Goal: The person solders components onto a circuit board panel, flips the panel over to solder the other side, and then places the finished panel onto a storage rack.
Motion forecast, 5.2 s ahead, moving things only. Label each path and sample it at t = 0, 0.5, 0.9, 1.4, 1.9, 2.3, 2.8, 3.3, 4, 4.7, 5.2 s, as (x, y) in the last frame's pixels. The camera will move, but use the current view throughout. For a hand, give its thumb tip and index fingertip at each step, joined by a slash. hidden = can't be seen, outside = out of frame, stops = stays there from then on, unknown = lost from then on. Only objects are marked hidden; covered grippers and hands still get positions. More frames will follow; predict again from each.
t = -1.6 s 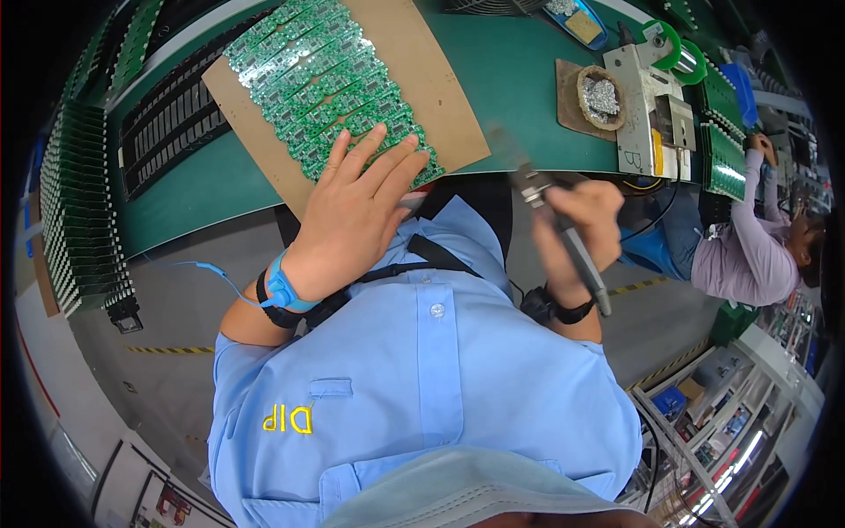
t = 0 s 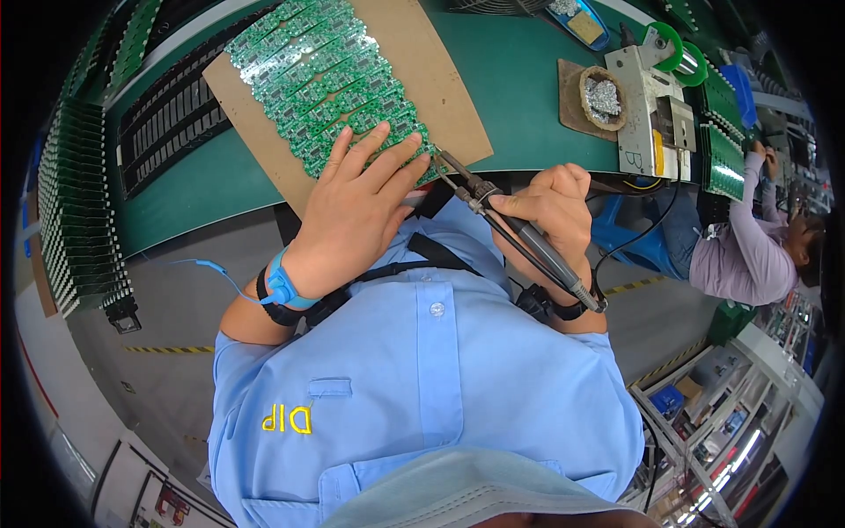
soldering iron with solder feed tube: (518, 226) (544, 219) (524, 222) (528, 223) (616, 201) (526, 225) (527, 227) (614, 196) (515, 206) (508, 209) (506, 208)
right hand: (496, 208)/(501, 203) (518, 204)/(528, 193) (499, 208)/(505, 198) (506, 210)/(511, 202) (590, 175)/(607, 165) (503, 211)/(509, 196) (501, 213)/(505, 201) (591, 163)/(608, 150) (487, 191)/(490, 175) (485, 193)/(486, 182) (486, 194)/(488, 182)

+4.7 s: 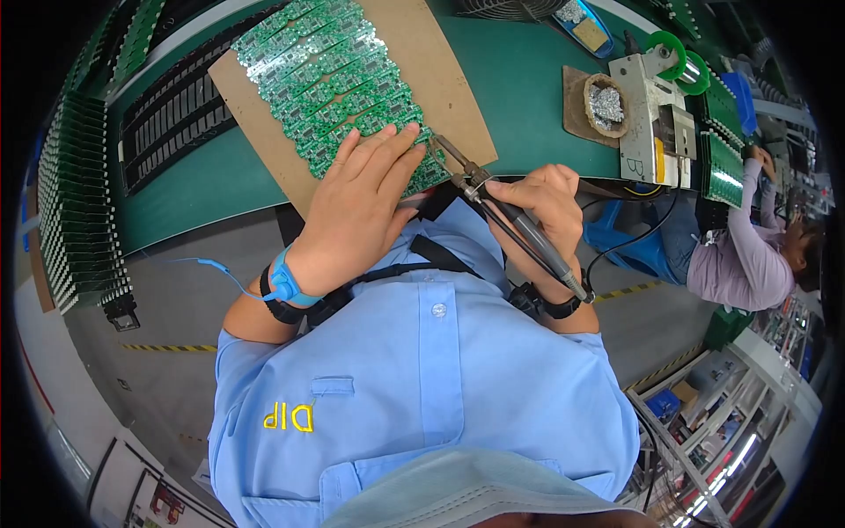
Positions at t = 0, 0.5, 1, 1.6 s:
soldering iron with solder feed tube: (512, 214) (510, 213) (518, 209) (610, 197)
right hand: (489, 198)/(492, 187) (491, 198)/(493, 187) (491, 195)/(497, 182) (596, 167)/(607, 156)

